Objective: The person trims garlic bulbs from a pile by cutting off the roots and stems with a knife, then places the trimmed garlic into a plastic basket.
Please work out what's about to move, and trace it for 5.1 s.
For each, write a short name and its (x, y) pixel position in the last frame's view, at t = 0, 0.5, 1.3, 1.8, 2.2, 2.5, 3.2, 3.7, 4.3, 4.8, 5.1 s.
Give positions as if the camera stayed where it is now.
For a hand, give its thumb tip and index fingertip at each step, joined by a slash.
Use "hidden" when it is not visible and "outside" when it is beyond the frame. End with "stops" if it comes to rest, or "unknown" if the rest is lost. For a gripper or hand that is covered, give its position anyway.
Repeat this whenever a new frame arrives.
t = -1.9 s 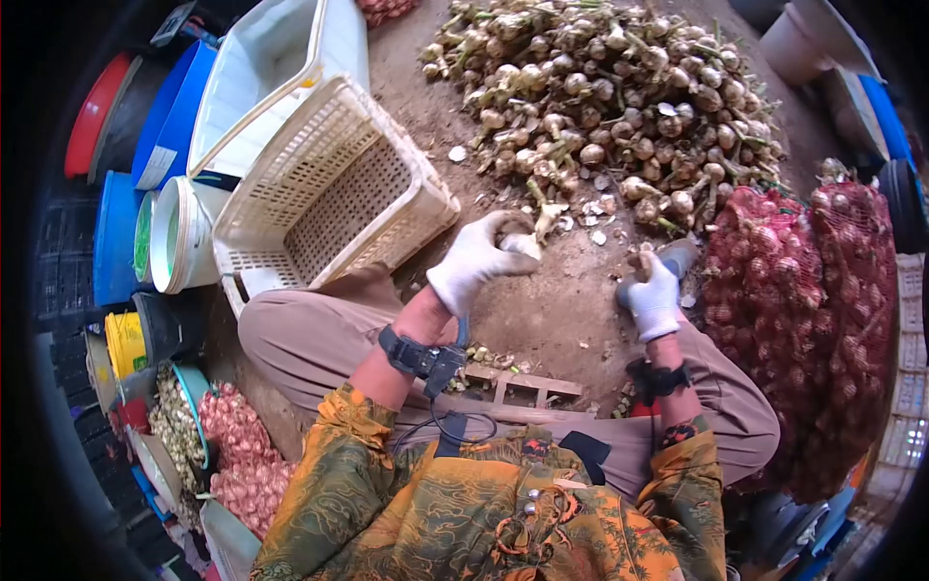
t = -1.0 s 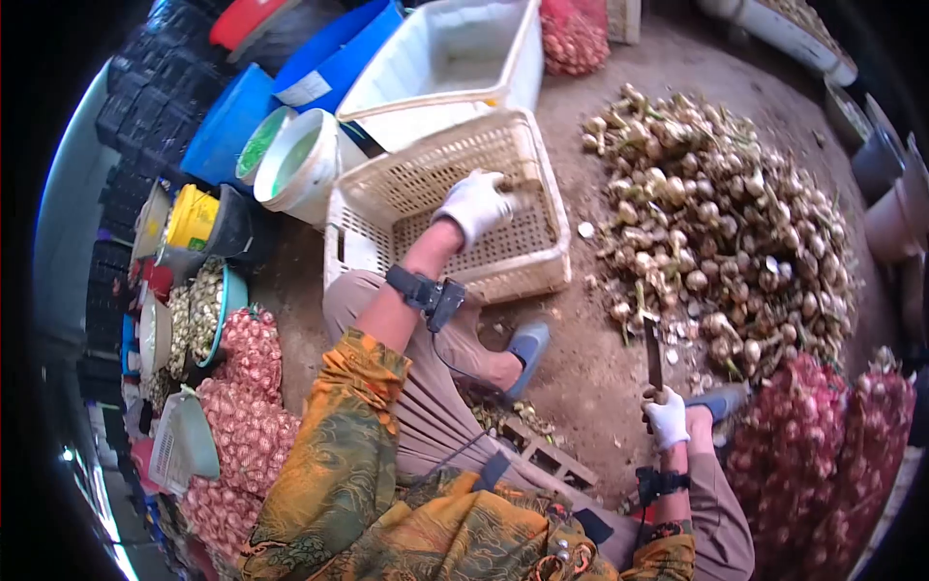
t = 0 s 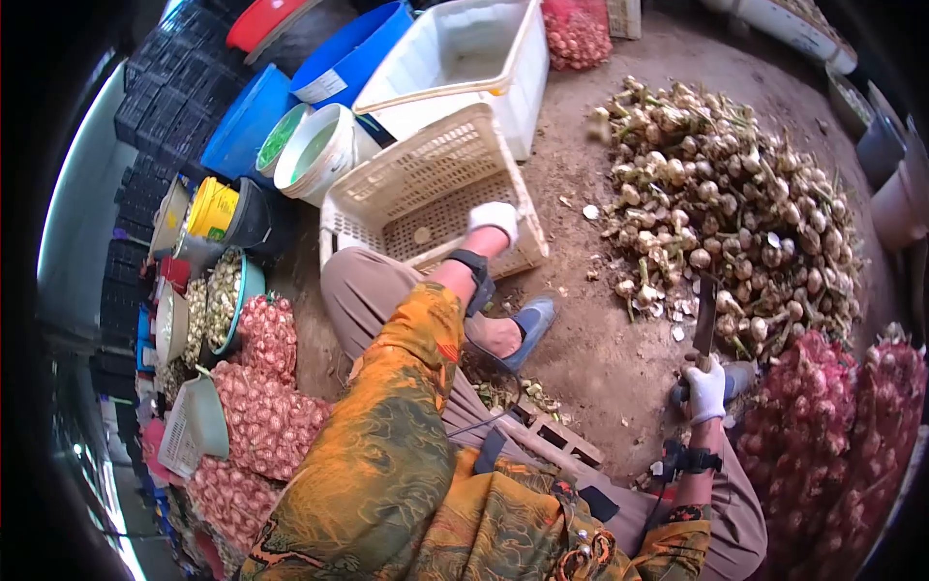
cleaver with wooden handle: (705, 320) (704, 315) (655, 328) (636, 342) (634, 350) (630, 342) (654, 348) (697, 343) (645, 338) (700, 327) (676, 347)
garlic bulb with green stem: hidden (654, 271) (682, 323) (663, 326) (653, 334) (648, 328) (642, 303) (628, 305) (666, 321) (657, 333) (649, 339)
left hand: (509, 223)/(505, 222) (643, 280)/(652, 279) (671, 325)/(684, 309) (655, 344)/(669, 313) (646, 358)/(659, 328) (647, 353)/(653, 324) (637, 301)/(645, 289) (634, 311)/(618, 302) (658, 342)/(673, 314) (658, 356)/(667, 322) (639, 359)/(646, 358)
right hand: (685, 365)/(686, 357) (684, 349)/(686, 347) (670, 366)/(680, 346) (672, 385)/(677, 370) (669, 379)/(671, 367) (663, 375)/(670, 360) (652, 384)/(652, 379) (677, 375)/(677, 371) (674, 378)/(680, 365) (706, 372)/(712, 360) (679, 373)/(683, 359)

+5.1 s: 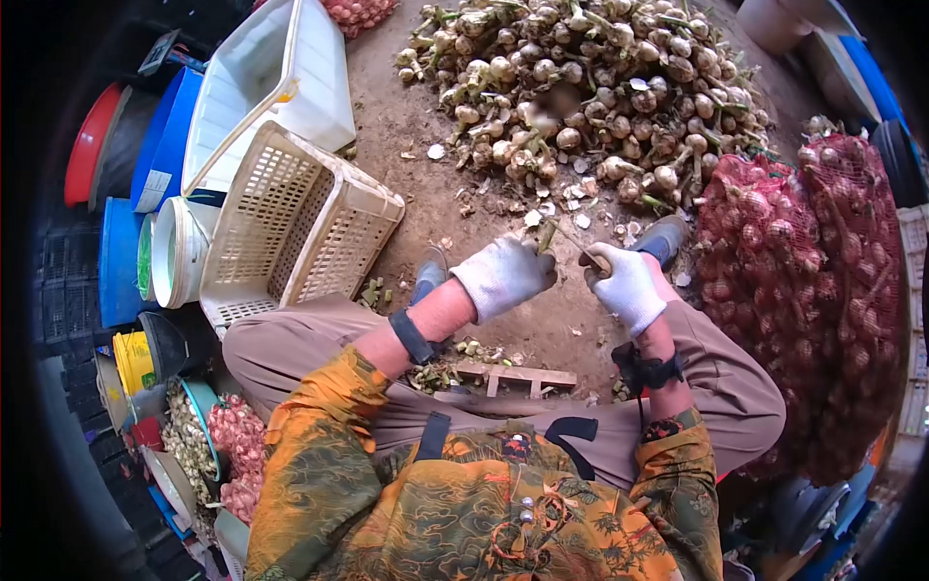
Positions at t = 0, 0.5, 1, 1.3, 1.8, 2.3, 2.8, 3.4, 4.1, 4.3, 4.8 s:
cleaver with wooden handle: (575, 243) (559, 208) (590, 215) (630, 188) (673, 161) (551, 164) (550, 209) (492, 204) stops
garlic bulb with green stem: (536, 253) (481, 214) hidden hidden hidden hidden hidden hidden hidden hidden hidden
handful of small garlic bulbs: hidden hidden hidden hidden hidden hidden hidden hidden (651, 160) (648, 168) (703, 131)
left hand: (535, 279)/(542, 273) (472, 243)/(488, 233) (297, 161)/(296, 146) (475, 143)/(463, 130) (559, 115)/(532, 89) (517, 210)/(514, 183) (552, 197)/(548, 224) (480, 152)/(459, 146) (503, 114)/(500, 109) (498, 131)/(496, 127) (511, 145)/(509, 134)
right hand: (590, 269)/(588, 252) (573, 255)/(567, 244) (600, 257)/(604, 257) (615, 208)/(621, 200) (647, 169)/(657, 165) (543, 190)/(546, 185) (540, 228)/(552, 226) (550, 60)/(566, 40) (652, 154)/(657, 160) (653, 163)/(651, 166) (729, 137)/(714, 133)

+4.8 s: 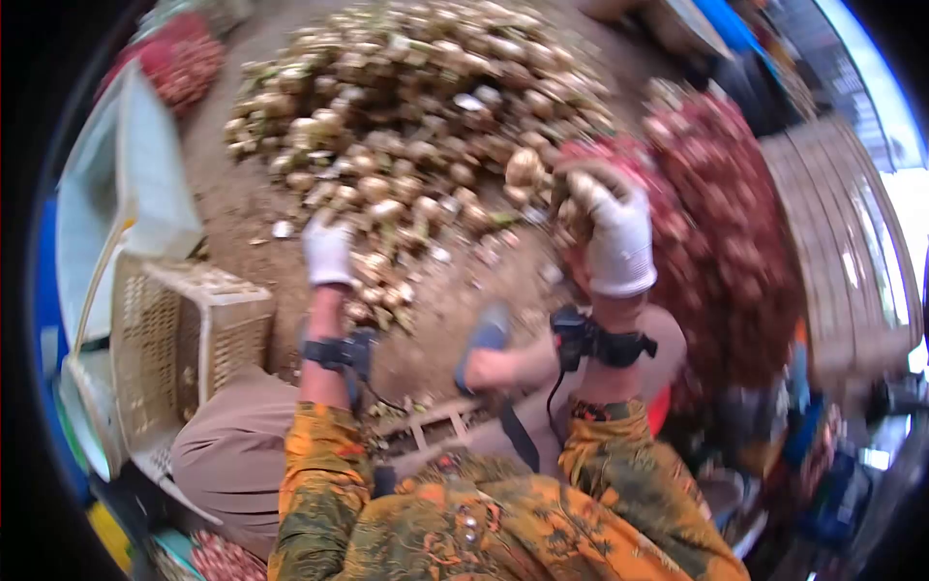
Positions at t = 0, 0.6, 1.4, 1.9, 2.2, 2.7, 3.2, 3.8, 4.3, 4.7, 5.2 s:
handful of small garlic bulbs: (549, 186) (635, 424) hidden hidden hidden hidden hidden hidden hidden hidden hidden
left hand: (353, 218)/(349, 205) (384, 226)/(377, 209) (418, 11)/(396, 12) (405, 41)/(392, 45) (383, 113)/(374, 90) (369, 84)/(348, 78) (366, 99)/(380, 80) (366, 151)/(372, 142) (403, 255)/(404, 253) (305, 152)/(306, 157) (400, 165)/(404, 160)
right hand: (576, 182)/(560, 179) (698, 365)/(701, 352) (457, 26)/(480, 15) (415, 46)/(429, 24) (401, 93)/(417, 65) (415, 76)/(430, 63) (403, 89)/(418, 82) (402, 158)/(415, 143) (440, 260)/(437, 253) (474, 108)/(496, 89) (452, 140)/(459, 100)

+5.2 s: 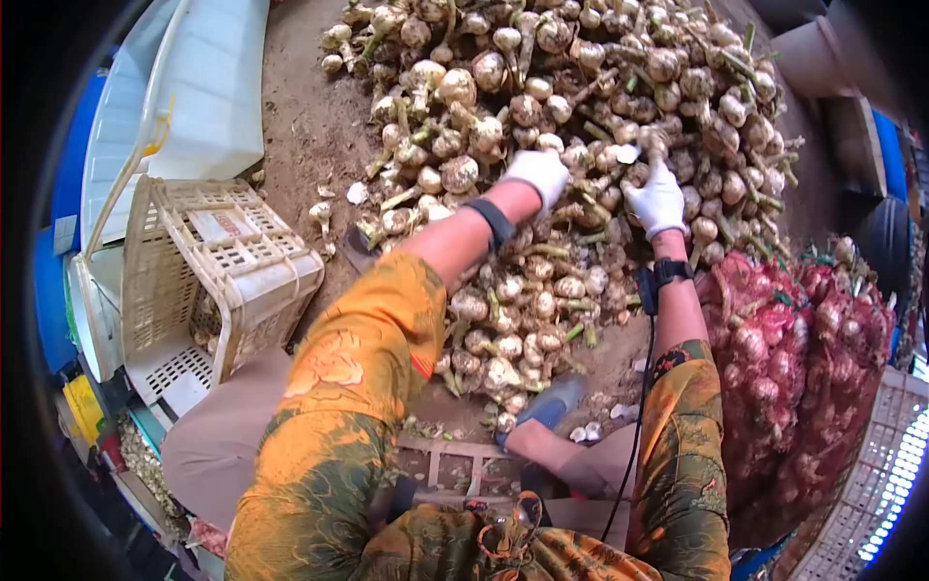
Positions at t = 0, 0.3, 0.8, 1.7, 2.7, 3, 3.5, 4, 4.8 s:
bunch of garlic bulbs with stalks: hidden hidden hidden hidden hidden hidden (452, 216) (462, 272) (658, 539)
left hand: (546, 183)/(553, 176) (491, 237)/(502, 232) (438, 275)/(466, 272) (441, 289)/(437, 270) (453, 291)/(461, 286) (396, 231)/(383, 194) (430, 238)/(428, 214) (450, 285)/(450, 243) outside/(688, 540)
right hand: (624, 182)/(654, 137) (563, 241)/(581, 205) (462, 326)/(469, 274) (691, 549)/(703, 535) (519, 344)/(521, 321) (467, 277)/(475, 245) (437, 233)/(466, 215) (463, 282)/(459, 266) (636, 522)/(707, 524)

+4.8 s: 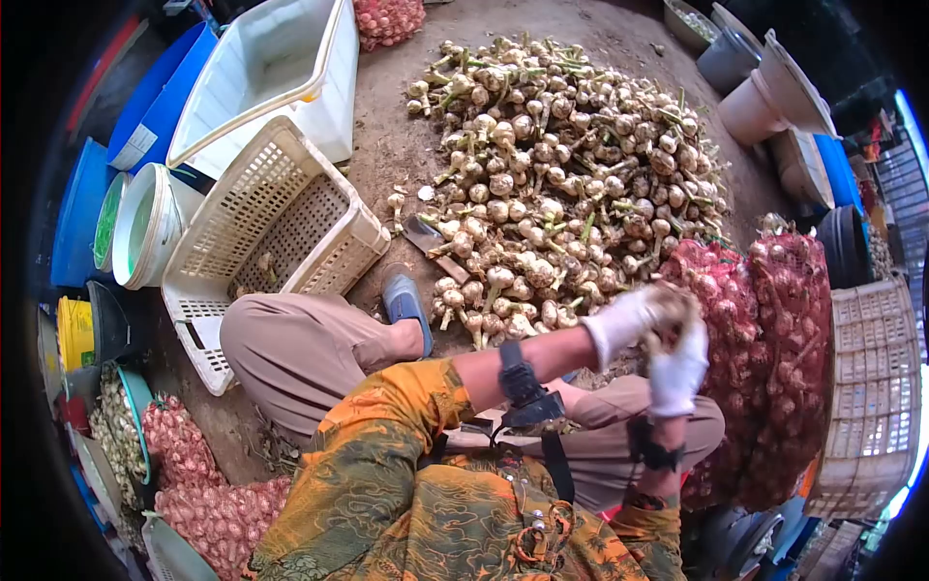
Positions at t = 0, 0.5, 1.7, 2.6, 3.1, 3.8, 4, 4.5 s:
bunch of garlic bulbs with stalks: (668, 314) (681, 484) hidden hidden hidden hidden hidden hidden
left hand: (688, 316)/(688, 309) (724, 343)/(723, 317) (622, 181)/(612, 168) (511, 120)/(492, 114) (516, 126)/(502, 123) (496, 130)/(488, 125) (501, 160)/(495, 160) (550, 146)/(543, 143)
right hand: (651, 334)/(693, 293) (693, 502)/(717, 482) (645, 230)/(644, 245) (566, 149)/(566, 153) (527, 136)/(535, 115) (509, 168)/(515, 151) (507, 204)/(513, 192) (504, 241)/(515, 215)

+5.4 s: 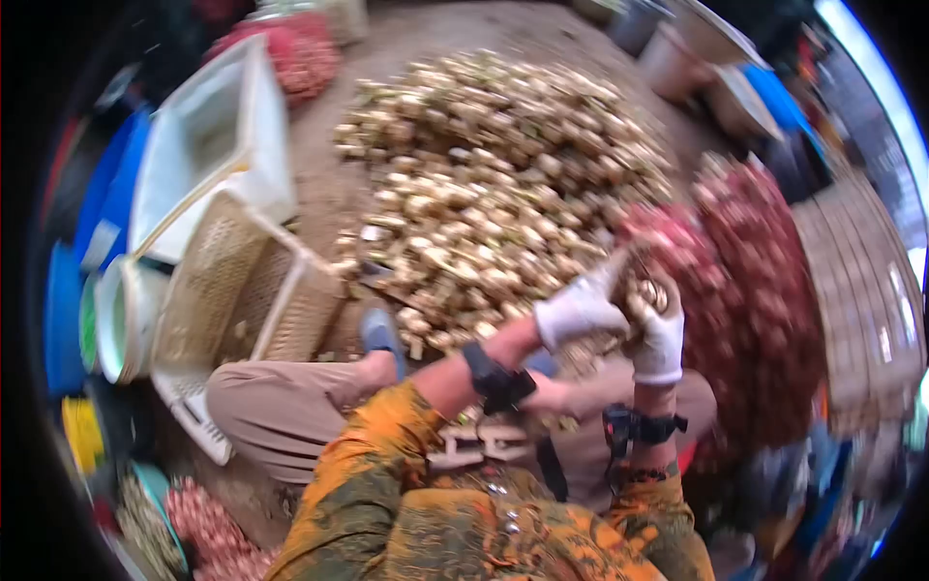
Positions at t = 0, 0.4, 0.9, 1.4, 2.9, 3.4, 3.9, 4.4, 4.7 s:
cleaver with wooden handle: (377, 276) (377, 276) (377, 276) (377, 276) (377, 276) (377, 276) (392, 300) (544, 255) (593, 261)
handful of garlic bulbs: (643, 290) (689, 459) (636, 456) hidden hidden hidden hidden hidden hidden
red plastic basin: hidden (673, 465) (656, 447) (578, 421) stops
garlic bulb with pale stalk: hidden hidden hidden hidden hidden (345, 268) (351, 317) stops
left hand: (628, 323)/(643, 244) (621, 289)/(625, 274) (511, 263)/(514, 259) (459, 271)/(448, 266) (352, 245)/(346, 236) (384, 293)/(376, 292) (418, 297)/(417, 301) (479, 299)/(475, 301) (447, 283)/(436, 287)
right hand: (634, 298)/(647, 273) (692, 465)/(717, 449) (657, 485)/(667, 478) (765, 455)/(776, 443) (428, 304)/(424, 289) (452, 319)/(449, 321) (483, 297)/(481, 281) (538, 292)/(539, 282) (564, 300)/(569, 288)

